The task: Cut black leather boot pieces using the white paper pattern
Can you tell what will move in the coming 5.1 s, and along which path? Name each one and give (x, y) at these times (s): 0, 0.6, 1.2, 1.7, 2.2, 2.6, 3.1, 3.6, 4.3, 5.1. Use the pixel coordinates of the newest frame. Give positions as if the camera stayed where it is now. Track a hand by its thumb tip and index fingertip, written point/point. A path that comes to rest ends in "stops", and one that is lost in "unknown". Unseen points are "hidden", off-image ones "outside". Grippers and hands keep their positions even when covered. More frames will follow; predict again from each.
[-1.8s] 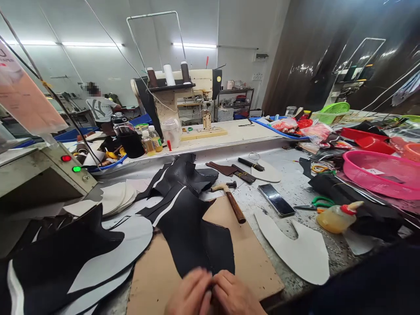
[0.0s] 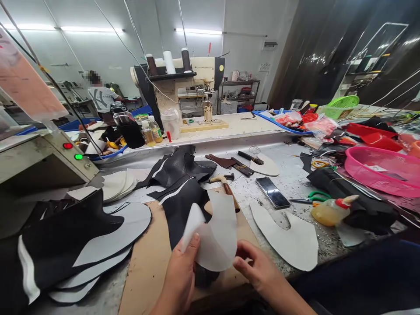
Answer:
black leather boot upper: (181, 208) (181, 208) (181, 208) (181, 208) (181, 208) (181, 208) (181, 208) (181, 208) (195, 207) (191, 211)
white U-shaped pattern piece: (215, 241) (195, 256) (189, 260) (190, 259) (200, 256) (197, 246) (197, 245) (198, 252) (199, 256) (202, 262)
left hand: (202, 233)/(204, 227) (192, 249)/(186, 262) (171, 229)/(166, 236) (172, 224)/(167, 220) (189, 271)/(205, 252) (227, 308)/(222, 265) (195, 260)/(196, 238) (178, 202)/(175, 189) (178, 204)/(174, 193) (181, 217)/(171, 227)
right hand: (227, 256)/(226, 258) (203, 267)/(201, 256) (206, 268)/(206, 258) (208, 269)/(207, 260) (219, 237)/(220, 242) (223, 228)/(222, 230) (203, 249)/(201, 228) (208, 282)/(201, 258) (235, 239)/(226, 228) (230, 232)/(225, 234)

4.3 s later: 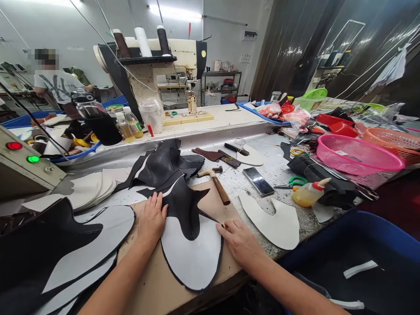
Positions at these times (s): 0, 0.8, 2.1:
black leather boot upper: (185, 208) (183, 212) (187, 217)
white U-shaped pattern piece: (192, 258) (197, 265) (212, 264)
left hand: (166, 206)/(161, 195) (170, 220)/(160, 232) (180, 244)/(176, 259)
right hand: (228, 235)/(218, 225) (223, 229)/(218, 231) (211, 244)/(211, 251)

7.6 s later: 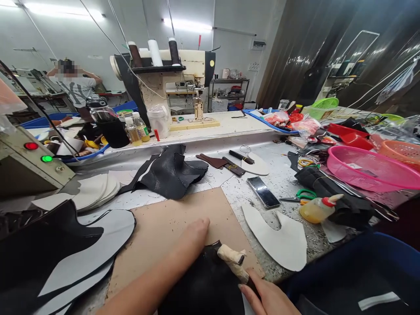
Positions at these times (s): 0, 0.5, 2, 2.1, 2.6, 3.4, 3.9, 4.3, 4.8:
black leather boot upper: (207, 289) (211, 290) (214, 292) (214, 293) (214, 295) (206, 304) (203, 307) (198, 309) outside
white U-shaped pattern piece: (247, 304) (249, 302) (251, 307) (250, 307) outside hidden hidden hidden hidden
hammer with tape-wrapped head: (239, 269) (239, 267) (233, 254) (235, 251) (235, 255) (225, 266) (222, 265) (216, 270) (207, 279)
left hand: (205, 232)/(209, 234) (205, 251)/(210, 246) (209, 253)/(210, 255) (207, 252)/(208, 255) (204, 261)/(207, 260) (200, 269)/(203, 268) (193, 274)/(197, 272) (188, 278)/(191, 278) (167, 305)/(175, 299)
right hand: (242, 285)/(238, 276) (243, 283)/(238, 275) (235, 266)/(233, 266) (235, 267)/(231, 261) (234, 271)/(229, 263) (230, 277)/(226, 272) (225, 279)/(222, 274) (222, 286)/(219, 279) (212, 300)/(210, 294)

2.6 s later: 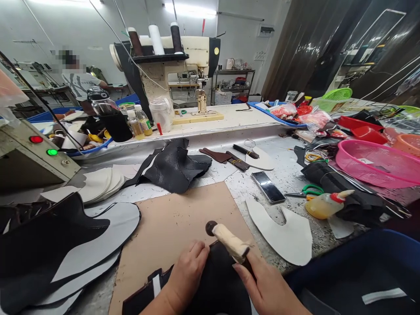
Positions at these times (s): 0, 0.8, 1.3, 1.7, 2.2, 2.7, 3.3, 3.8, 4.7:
black leather boot upper: (217, 287) (210, 296) (206, 298) (201, 300) (190, 314) outside outside outside outside
white U-shaped pattern piece: (254, 309) hidden hidden hidden hidden outside (252, 310) (252, 310) outside
hammer with tape-wrapped head: (238, 249) (228, 260) (225, 259) (219, 264) (210, 272) (200, 290) (190, 304) (190, 305) (178, 305)
left hand: (207, 255)/(210, 254) (203, 262)/(206, 261) (196, 267)/(200, 265) (191, 271)/(194, 271) (172, 296)/(178, 290) outside/(161, 309) outside/(151, 314) (144, 307)/(153, 309) outside
right hand: (237, 265)/(232, 257) (233, 270)/(229, 265) (228, 273)/(225, 267) (225, 279)/(222, 272) (215, 292)/(213, 286) (205, 310)/(204, 304) outside outside outside

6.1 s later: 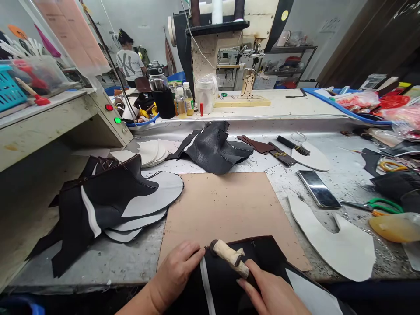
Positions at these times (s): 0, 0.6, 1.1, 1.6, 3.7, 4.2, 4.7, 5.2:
black leather boot upper: (230, 284) (227, 282) (227, 286) (228, 287) (110, 184) stops
white U-shaped pattern piece: (314, 296) (310, 293) (312, 292) (313, 290) (146, 196) stops
hammer with tape-wrapped head: (237, 262) (239, 251) (227, 258) (228, 259) hidden hidden hidden (311, 226)
black leather boot upper: (213, 149) (213, 149) (213, 149) (213, 149) (201, 144) (223, 196) (262, 243) (248, 254)
left hand: (197, 258)/(208, 252) (199, 258)/(205, 254) (194, 259)/(197, 258) (197, 262)/(200, 261) (230, 150)/(233, 151) (277, 254)/(284, 225) (293, 222)/(291, 226) (251, 228)/(253, 229)
right hand: (244, 278)/(241, 279) (235, 269)/(232, 268) (235, 271)/(234, 273) (230, 274)/(228, 274) unknown

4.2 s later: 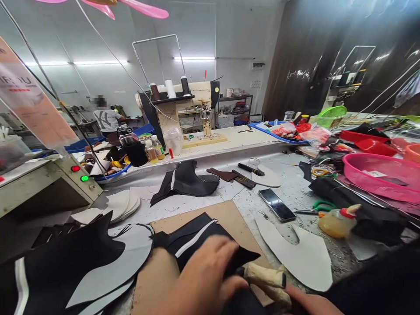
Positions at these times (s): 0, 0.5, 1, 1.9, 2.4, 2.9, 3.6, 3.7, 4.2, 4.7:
hammer with tape-wrapped head: hidden hidden (271, 252) (264, 304) (266, 303) (268, 302) (257, 282) (256, 283) (257, 291) (261, 282)
black leather boot upper: (197, 241) (242, 291) (240, 305) (232, 307) (232, 305) (237, 312) (239, 314) outside outside outside
left hand: (244, 295)/(245, 259) (247, 254)/(249, 258) (230, 270)/(233, 271) (227, 264)/(232, 271) (226, 261)/(225, 261) (225, 274)/(228, 274) (226, 277)/(229, 279) (226, 281)/(228, 281) (224, 285)/(227, 286) (225, 288)/(231, 286)

